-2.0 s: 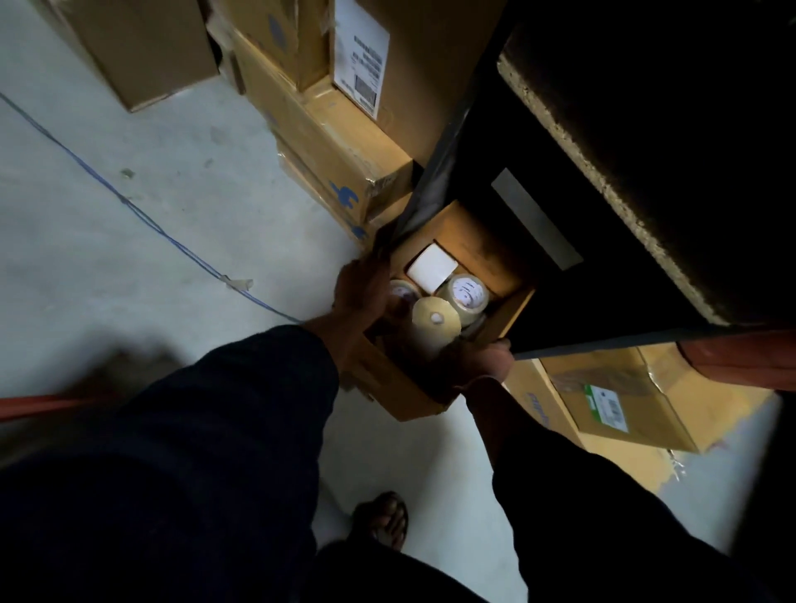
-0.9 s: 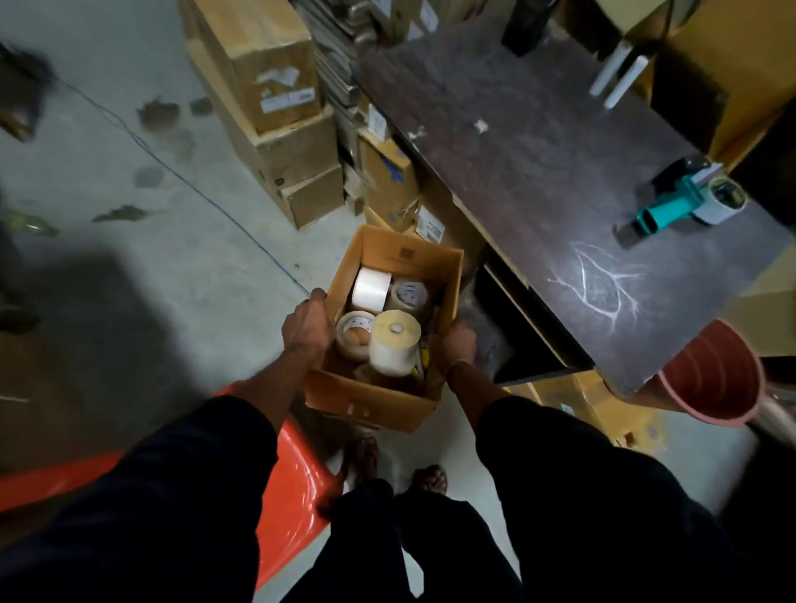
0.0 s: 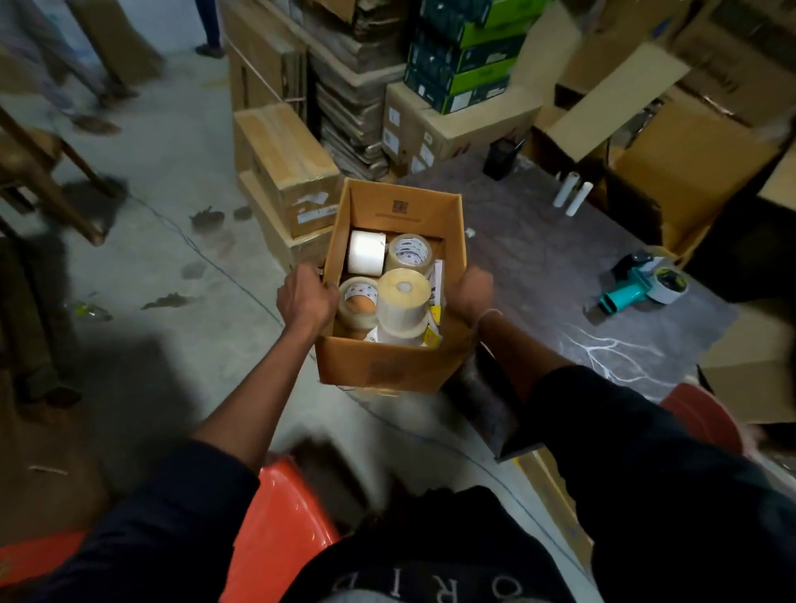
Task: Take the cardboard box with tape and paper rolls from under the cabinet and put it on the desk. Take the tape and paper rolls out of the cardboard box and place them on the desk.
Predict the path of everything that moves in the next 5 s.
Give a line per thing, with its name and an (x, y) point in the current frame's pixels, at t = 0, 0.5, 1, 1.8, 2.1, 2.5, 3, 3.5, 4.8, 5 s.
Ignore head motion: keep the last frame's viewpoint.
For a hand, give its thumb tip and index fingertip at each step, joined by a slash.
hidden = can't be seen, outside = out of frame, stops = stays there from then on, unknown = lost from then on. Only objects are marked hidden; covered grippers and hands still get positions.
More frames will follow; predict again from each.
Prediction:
open cardboard box: (393, 288) (480, 245) (514, 209) (537, 227) (556, 251) (567, 254) (566, 246) (573, 242) stops
yellow-topped paper roll: (403, 298) (491, 250) (522, 209) (530, 214) (548, 236) (563, 242) (563, 244) (575, 211) (505, 176) (513, 176)
white paper roll: (400, 334) (477, 290) (504, 253) (512, 265) (529, 285) (537, 291) (544, 288) stops
clear tape roll: (409, 252) (498, 222) (540, 199) (560, 211) (578, 230) (591, 236) stops
clear tape roll: (359, 302) (448, 254) (487, 212) (501, 218) (518, 238) (528, 242) stops
left hand: (332, 280)/(326, 266) (437, 220)/(436, 213) (477, 175)/(479, 169) (498, 184)/(496, 174) (523, 197)/(523, 192) (537, 201)/(537, 198) (537, 202)/(538, 198) (530, 180)/(537, 182) (461, 166)/(465, 167) (483, 169)/(487, 171)
right hand: (445, 284)/(459, 283) (527, 249)/(535, 249) (553, 218)/(564, 219) (573, 234)/(591, 233) (593, 257)/(612, 261) (610, 253)/(626, 257) (539, 248)/(574, 231) (555, 211)/(599, 209) (497, 179)/(527, 163) (524, 163)/(538, 150)

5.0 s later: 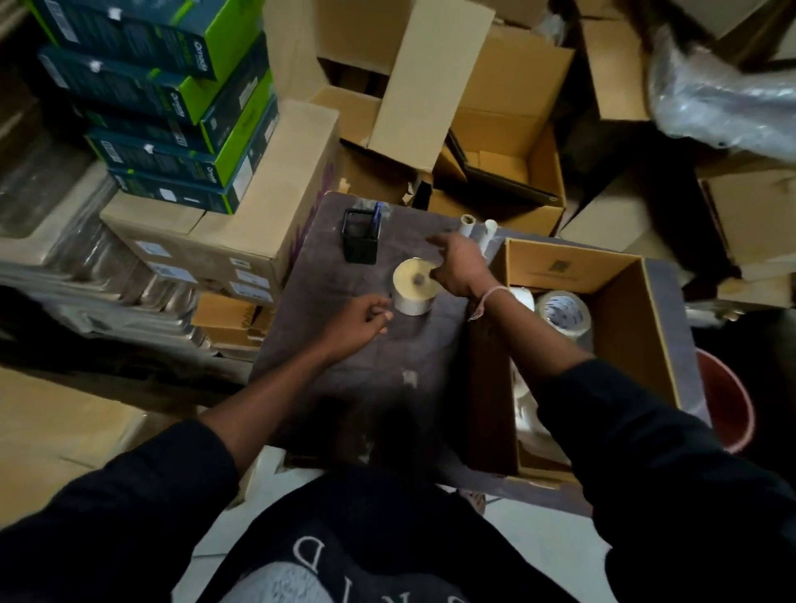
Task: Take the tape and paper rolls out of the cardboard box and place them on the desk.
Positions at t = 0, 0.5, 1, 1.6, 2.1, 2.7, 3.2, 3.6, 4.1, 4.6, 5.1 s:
white paper roll: (559, 410) (559, 410) (556, 405) (581, 346) (507, 254) (363, 298) (360, 291) (368, 287) stops
clear tape roll: hidden hidden (556, 342) (556, 342) (556, 342) (556, 342) (556, 342) (556, 342) (556, 342) (563, 337) (570, 330)
left hand: (389, 316)/(389, 305) (524, 295)/(489, 268) (519, 302)/(498, 278) (530, 319)/(506, 296) (503, 381)/(491, 345) (388, 404)/(378, 367) (396, 396)/(388, 367) (444, 349)/(436, 335) (521, 314)/(503, 301) stops
right hand: (433, 271)/(433, 236) (566, 319)/(570, 325) (563, 440)/(551, 373) (596, 382)/(586, 316) (513, 289)/(518, 204) (360, 320)/(372, 277) (360, 311)/(366, 265) (443, 236)/(446, 235) (542, 303)/(546, 302) (553, 337)/(553, 331) (541, 355)/(556, 334)

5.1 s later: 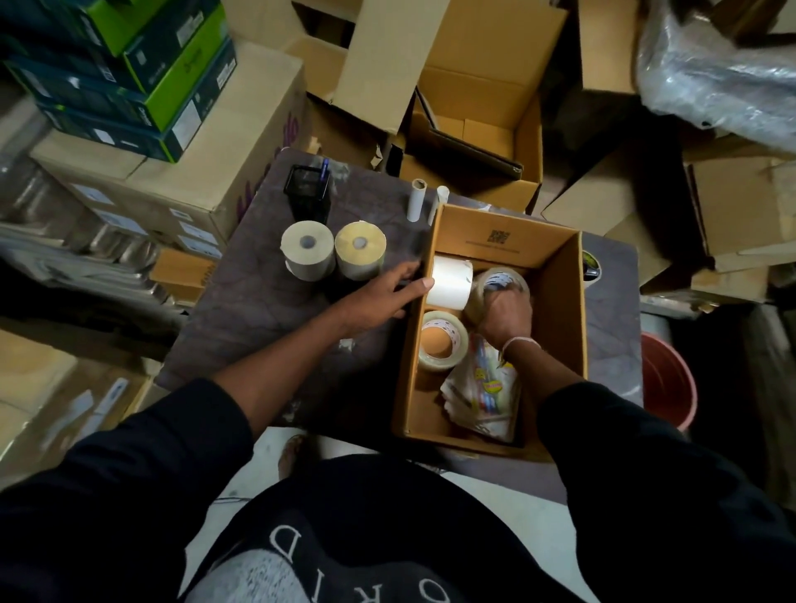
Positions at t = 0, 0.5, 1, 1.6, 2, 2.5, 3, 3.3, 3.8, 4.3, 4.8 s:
clear tape roll: (500, 290) (529, 277) (499, 236) (361, 229) (301, 269) (267, 275) (238, 244) (251, 265) stops
clear tape roll: (492, 300) (496, 290) (446, 245) (282, 258) (251, 312) (242, 314) (239, 320) (240, 322) (241, 323) (248, 322) (248, 322)
left hand: (435, 280)/(430, 266) (438, 277)/(420, 231) (459, 298)/(438, 199) (299, 289)/(257, 233) (266, 336)/(235, 276) (243, 344)/(224, 288) (245, 342)/(234, 293) (239, 342)/(233, 298) (240, 328)/(223, 296) (348, 291)/(340, 282) (424, 278)/(414, 292)
right hand: (471, 326)/(490, 306) (499, 298)/(511, 281) (485, 256)/(473, 227) (337, 227)/(343, 228) (310, 281)/(305, 268) (274, 300)/(259, 285) (244, 258)/(237, 251) (251, 265)/(253, 263) (268, 259)/(265, 257) (439, 223)/(430, 234) (456, 333)/(466, 326)

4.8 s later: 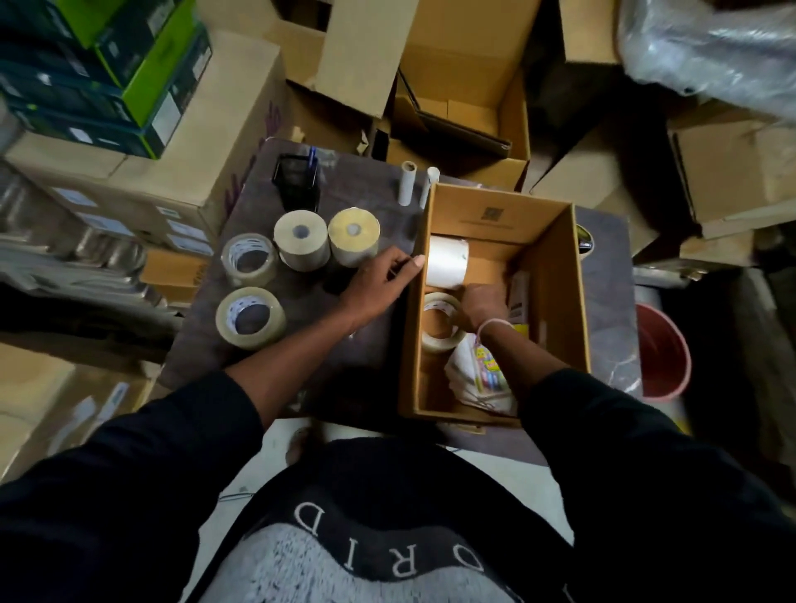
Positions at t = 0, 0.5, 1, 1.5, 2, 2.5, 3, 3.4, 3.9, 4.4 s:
clear tape roll: (250, 318) (250, 318) (250, 318) (254, 320) (243, 313) (226, 321) (237, 329) stops
clear tape roll: (440, 322) (470, 302) (448, 201) (326, 250) (307, 294) (248, 294) (219, 310) stops
left hand: (422, 259)/(413, 274) (423, 258)/(415, 266) (385, 209)/(388, 212) (278, 300)/(237, 278) (260, 336)/(216, 292) (211, 333)/(193, 305) (171, 286)/(185, 307) (253, 231)/(262, 226) (422, 223)/(412, 221) (437, 239)/(422, 226)
right hand: (455, 312)/(465, 305) (475, 285)/(490, 267) (471, 191)/(486, 186) (341, 234)/(358, 230) (317, 276)/(336, 272) (262, 280)/(277, 277) (243, 282)/(261, 283) (336, 214)/(329, 225) (477, 307)/(491, 306) (476, 332)/(491, 331)

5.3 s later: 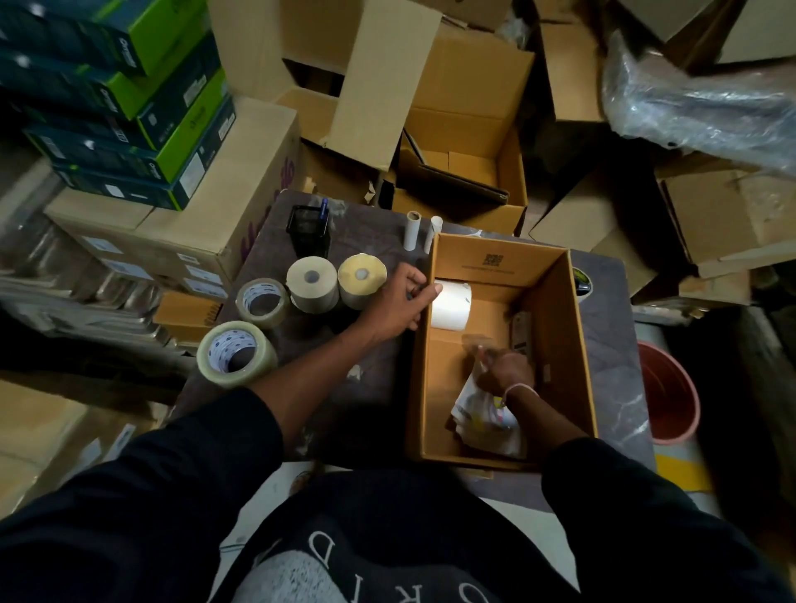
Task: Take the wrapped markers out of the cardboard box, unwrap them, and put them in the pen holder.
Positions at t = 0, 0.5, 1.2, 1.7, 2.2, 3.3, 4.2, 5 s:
plastic marker packet: (495, 395) (494, 297) (439, 247) (384, 269) (362, 273) (331, 289) (319, 286) (321, 290)
left hand: (437, 285)/(423, 281) (437, 282)/(425, 280) (415, 274)/(429, 276) (370, 297)/(376, 292) (345, 299)/(345, 293) (328, 299)/(334, 294) (305, 302)/(320, 290) (313, 295)/(323, 291)
right hand: (480, 356)/(495, 368) (486, 300)/(484, 294) (442, 247)/(435, 230) (427, 227)/(426, 210) (400, 231)/(394, 223) (369, 270)/(366, 266) (368, 252)/(356, 257) (368, 268)/(363, 263)

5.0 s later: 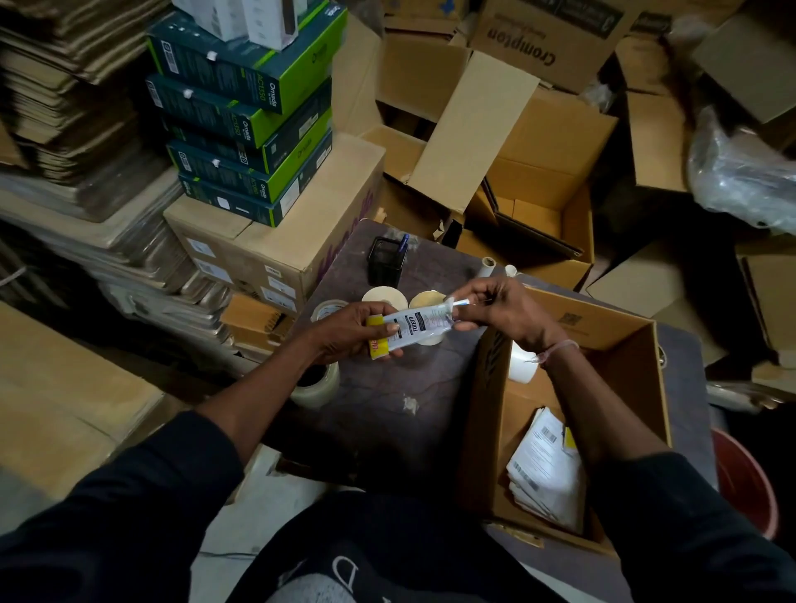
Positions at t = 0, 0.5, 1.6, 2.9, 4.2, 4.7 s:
plastic marker packet: (413, 327) (402, 329) (369, 339) (464, 302) (503, 440) (503, 440)
bunch of colored markers: (458, 305) (464, 306) (390, 250) (402, 255) stops
left hand: (399, 328)/(405, 325) (381, 336)/(387, 326) (338, 337)/(337, 332) (434, 313)/(456, 311) (530, 319)/(529, 312) (520, 320)/(520, 313)
right hand: (459, 313)/(453, 306) (475, 308)/(470, 297) (406, 236)/(408, 237) (516, 276)/(523, 267) (558, 389)/(560, 381) (560, 385)/(570, 373)

